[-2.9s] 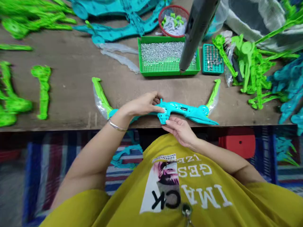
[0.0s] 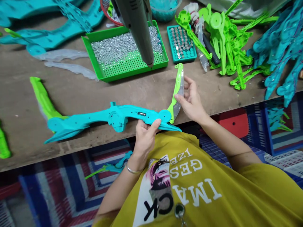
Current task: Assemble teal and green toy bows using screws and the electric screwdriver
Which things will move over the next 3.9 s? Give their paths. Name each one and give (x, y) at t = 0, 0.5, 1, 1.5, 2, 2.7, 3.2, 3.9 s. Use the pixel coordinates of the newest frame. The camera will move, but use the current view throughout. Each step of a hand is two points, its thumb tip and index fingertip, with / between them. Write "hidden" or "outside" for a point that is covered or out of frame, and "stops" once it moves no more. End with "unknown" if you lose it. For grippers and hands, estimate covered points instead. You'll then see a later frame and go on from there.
teal and green toy bow: (116, 117) (117, 116) (117, 114) (117, 115) (116, 115) (116, 113) (106, 104) (108, 101)
gray electric screwdriver: (137, 26) (137, 26) (137, 26) (137, 26) (137, 26) (137, 26) (137, 26) outside
left hand: (162, 119)/(154, 117) (161, 120)/(153, 116) (160, 120)/(153, 117) (160, 121)/(154, 118) (160, 123)/(155, 118) (162, 120)/(154, 115) (164, 117)/(160, 112) (168, 117)/(160, 109)
right hand: (175, 93)/(183, 72) (147, 107)/(150, 103) (171, 126)/(161, 119) (170, 124)/(161, 121) (167, 129)/(156, 122) (142, 105)/(153, 102) (139, 84)/(147, 81) outside

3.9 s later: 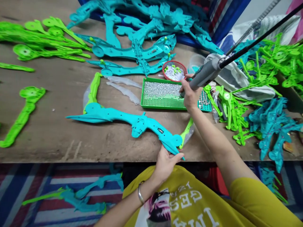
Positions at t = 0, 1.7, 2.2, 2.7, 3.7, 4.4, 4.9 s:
teal and green toy bow: (140, 124) (141, 125) (141, 125) (140, 126) (152, 129) (176, 137) (174, 142)
gray electric screwdriver: (204, 75) (226, 146) (212, 152) (202, 157) (197, 92) stops
translucent plastic blade piece: (125, 91) (125, 91) (125, 91) (125, 91) (125, 91) (125, 91) (131, 106)
left hand: (186, 153)/(176, 142) (188, 157)/(176, 144) (190, 157)/(176, 142) (188, 154)/(177, 143) (95, 117)/(92, 119) (136, 146)/(132, 140) (136, 151)/(134, 144)
right hand: (183, 78)/(184, 76) (187, 149)/(189, 147) unknown

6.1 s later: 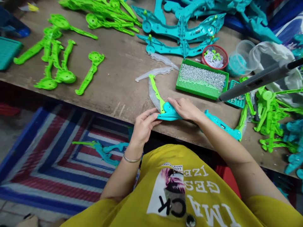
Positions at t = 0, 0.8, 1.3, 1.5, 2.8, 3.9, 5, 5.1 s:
teal and green toy bow: (201, 120) (210, 126) (211, 126) (209, 121) (207, 118) stops
gray electric screwdriver: (253, 82) (253, 82) (253, 82) (253, 82) (248, 64) (245, 55) (175, 94) (172, 93)
left hand: (160, 114)/(158, 110) (168, 123)/(166, 116) (166, 129)/(167, 118) (163, 117)/(165, 115) (165, 108)/(163, 111) (164, 108)/(163, 111) stops
right hand: (168, 99)/(172, 109) (165, 113)/(173, 118) (169, 111)/(175, 119) (169, 103)/(174, 110) (221, 73)/(220, 61) (218, 57)/(220, 61) (152, 105)/(160, 106) (150, 106)/(158, 107)

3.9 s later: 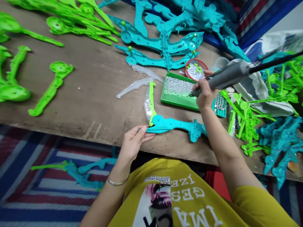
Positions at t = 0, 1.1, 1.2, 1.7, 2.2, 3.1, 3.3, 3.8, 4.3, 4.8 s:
teal and green toy bow: (195, 129) (195, 130) (194, 129) (187, 130) (188, 130) (188, 130) (188, 130) (188, 130) (190, 132) (186, 129)
gray electric screwdriver: (223, 78) (158, 120) (154, 119) (241, 106) (247, 108) (260, 113) (260, 112) (263, 112) (271, 114) (270, 115)
left hand: (149, 127)/(149, 127) (148, 128)/(148, 130) (148, 128)/(147, 131) (140, 130)/(138, 131) (178, 101)/(178, 102) (204, 99)/(206, 93) (205, 97)/(207, 93) (210, 100)/(210, 95) (208, 127)/(208, 126) (206, 134)/(204, 135)
right hand: (200, 76)/(202, 79) (132, 130)/(143, 129) (131, 132)/(141, 131) (202, 107)/(200, 103) (220, 106)/(224, 103) (230, 110)/(232, 106) (229, 109)/(231, 105) (232, 108)/(235, 105) (238, 110)/(235, 114) (239, 111)/(234, 113)

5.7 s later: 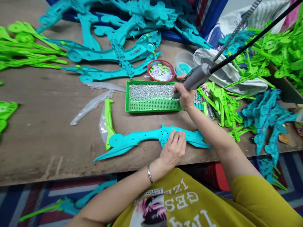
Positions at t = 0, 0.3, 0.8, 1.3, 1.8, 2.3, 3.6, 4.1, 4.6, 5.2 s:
gray electric screwdriver: (195, 79) (192, 78) (190, 77) (223, 118) (208, 122) (209, 92) (199, 78) (207, 117) (205, 100) (193, 79)
left hand: (182, 141)/(185, 133) (181, 143)/(186, 134) (183, 148)/(189, 137) (183, 147)/(188, 136) (184, 146)/(188, 137) (182, 140)/(182, 130) (174, 142)/(171, 134) (172, 142)/(169, 134) (171, 141)/(168, 134) (171, 140)/(167, 135)
right hand: (174, 81)/(176, 85) (172, 81)/(174, 85) (171, 81)/(173, 82) (191, 122)/(192, 114) (179, 129)/(181, 128) (181, 100)/(183, 93) (174, 83)/(176, 88) (180, 123)/(184, 118) (177, 112)/(177, 103) (173, 83)/(176, 88)

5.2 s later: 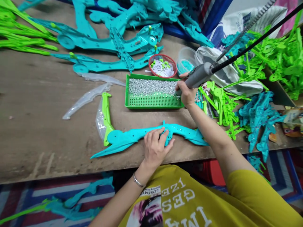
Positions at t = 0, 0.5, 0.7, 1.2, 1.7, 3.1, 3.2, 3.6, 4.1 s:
gray electric screwdriver: (197, 77) (195, 76) (199, 75) (243, 120) hidden (223, 79) (248, 101) (254, 128) (226, 124)
right hand: (177, 79)/(179, 84) (176, 78)/(178, 81) (179, 76)/(181, 82) (210, 122)/(213, 116) unknown

